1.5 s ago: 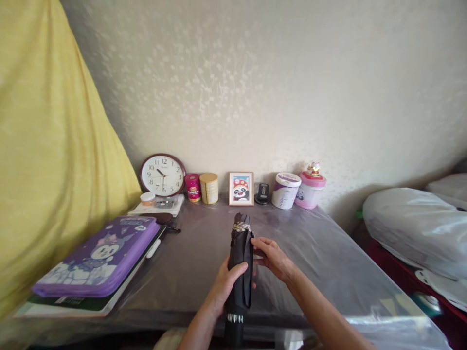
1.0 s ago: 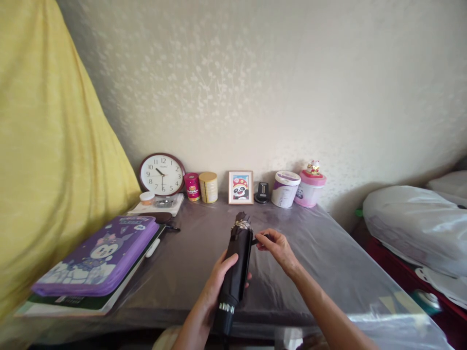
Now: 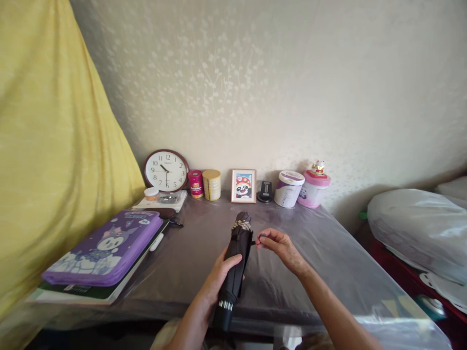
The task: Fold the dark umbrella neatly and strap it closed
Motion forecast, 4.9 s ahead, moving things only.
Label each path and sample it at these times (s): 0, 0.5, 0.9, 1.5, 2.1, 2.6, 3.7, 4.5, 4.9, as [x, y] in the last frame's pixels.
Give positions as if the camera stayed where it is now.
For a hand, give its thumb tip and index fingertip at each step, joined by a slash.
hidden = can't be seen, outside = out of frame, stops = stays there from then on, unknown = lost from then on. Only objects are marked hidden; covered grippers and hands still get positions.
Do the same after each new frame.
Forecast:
dark folding umbrella: [235, 266] [236, 267] [239, 263] [242, 265] [251, 277] [264, 287] [270, 287] [254, 249] [244, 248]
left hand: [242, 254]/[242, 249] [247, 261]/[244, 241] [247, 266]/[241, 240] [249, 267]/[245, 243] [255, 273]/[254, 265] [261, 303]/[267, 345] [289, 332]/[270, 327] [259, 280]/[251, 267] [243, 276]/[240, 264]
right hand: [262, 238]/[260, 239] [251, 246]/[245, 246] [247, 246]/[246, 247] [248, 240]/[250, 239] [259, 227]/[256, 231] [272, 225]/[266, 231] [281, 251]/[277, 239] [274, 232]/[272, 221] [261, 234]/[261, 227]

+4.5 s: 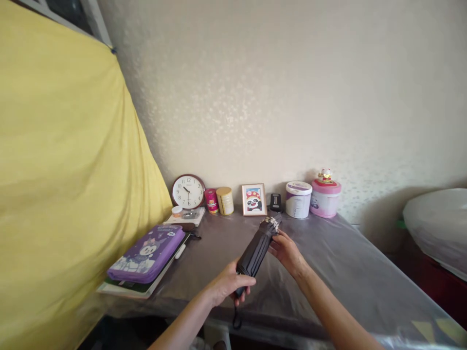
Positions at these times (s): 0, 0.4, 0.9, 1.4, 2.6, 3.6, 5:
left hand: [256, 280]/[253, 271] [245, 278]/[245, 269] [245, 278]/[246, 266] [245, 277]/[247, 264] [245, 281]/[243, 275] [247, 272]/[242, 274] [245, 237]/[235, 233]
right hand: [273, 238]/[272, 230] [263, 242]/[264, 235] [264, 241]/[263, 236] [265, 242]/[265, 239] [276, 232]/[275, 236] [276, 234]/[274, 235] [299, 242]/[298, 239]

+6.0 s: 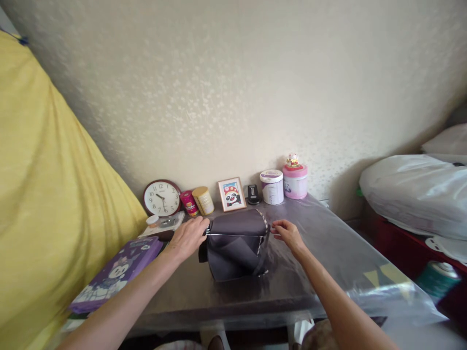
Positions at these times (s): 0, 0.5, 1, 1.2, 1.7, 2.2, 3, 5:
dark folding umbrella: [236, 243] [235, 246] [241, 256] [238, 257] [234, 252] [235, 256] [241, 252] [248, 263]
left hand: [203, 234]/[206, 229] [206, 239]/[202, 243] [212, 252]/[211, 262] [210, 257]/[209, 273] [208, 252]/[210, 266] [208, 256]/[207, 273] [206, 253]/[208, 271] [217, 257]/[221, 269]
right hand: [275, 228]/[274, 225] [259, 239]/[262, 241] [268, 211]/[268, 206] [279, 209]/[280, 208] [254, 243]/[256, 252] [251, 209]/[247, 201] [260, 216]/[260, 214] [271, 253]/[267, 252]

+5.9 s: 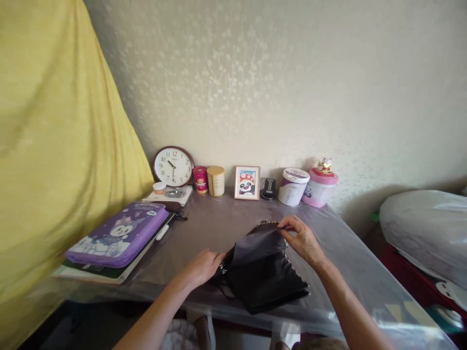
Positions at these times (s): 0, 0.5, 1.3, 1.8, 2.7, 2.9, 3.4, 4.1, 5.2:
dark folding umbrella: [263, 266] [257, 258] [248, 254] stops
left hand: [226, 253]/[226, 264] [234, 231]/[234, 240] [221, 227]/[223, 229] unknown
right hand: [281, 229]/[279, 229] [259, 214]/[261, 207] [251, 224]/[249, 218] [250, 241]/[246, 239] [263, 255]/[257, 258] [255, 251]/[250, 253] [276, 228]/[273, 226] [258, 217]/[260, 214] [247, 237]/[245, 236]

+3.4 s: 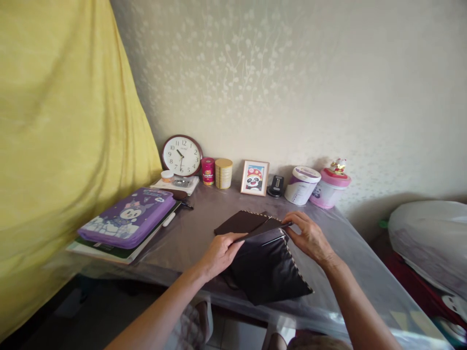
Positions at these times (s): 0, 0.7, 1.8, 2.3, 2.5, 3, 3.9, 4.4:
dark folding umbrella: [260, 253] [257, 249] [255, 251] [251, 251] [252, 252] [258, 255] [257, 249] [251, 248]
left hand: [244, 240]/[251, 236] [233, 238]/[227, 251] [232, 238]/[233, 233] [234, 244]/[236, 241] [239, 245]/[241, 241] [250, 246]/[257, 244] [234, 239]/[230, 250] [227, 237]/[223, 246]
right hand: [284, 226]/[282, 223] [266, 213]/[268, 210] [253, 231]/[250, 230] [274, 286]/[265, 267] [276, 267]/[272, 269] [270, 238]/[267, 229] [268, 215]/[268, 216] [256, 228]/[254, 215]

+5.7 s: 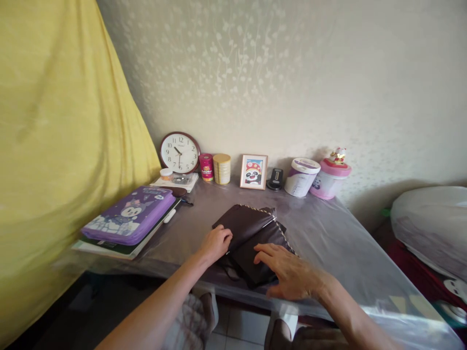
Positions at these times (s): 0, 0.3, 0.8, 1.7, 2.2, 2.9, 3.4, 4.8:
left hand: [231, 235]/[232, 239] [233, 233]/[234, 236] [248, 243]/[255, 238] [233, 234]/[232, 242] [227, 228]/[225, 236] [224, 228]/[219, 221] [230, 239]/[230, 233] [240, 240]/[245, 241]
right hand: [270, 293]/[255, 266] [269, 256]/[264, 258] [260, 238]/[258, 238] [267, 206]/[269, 207] [254, 214]/[251, 202] [245, 225]/[244, 224] [250, 263]/[251, 254] [280, 222]/[278, 222]

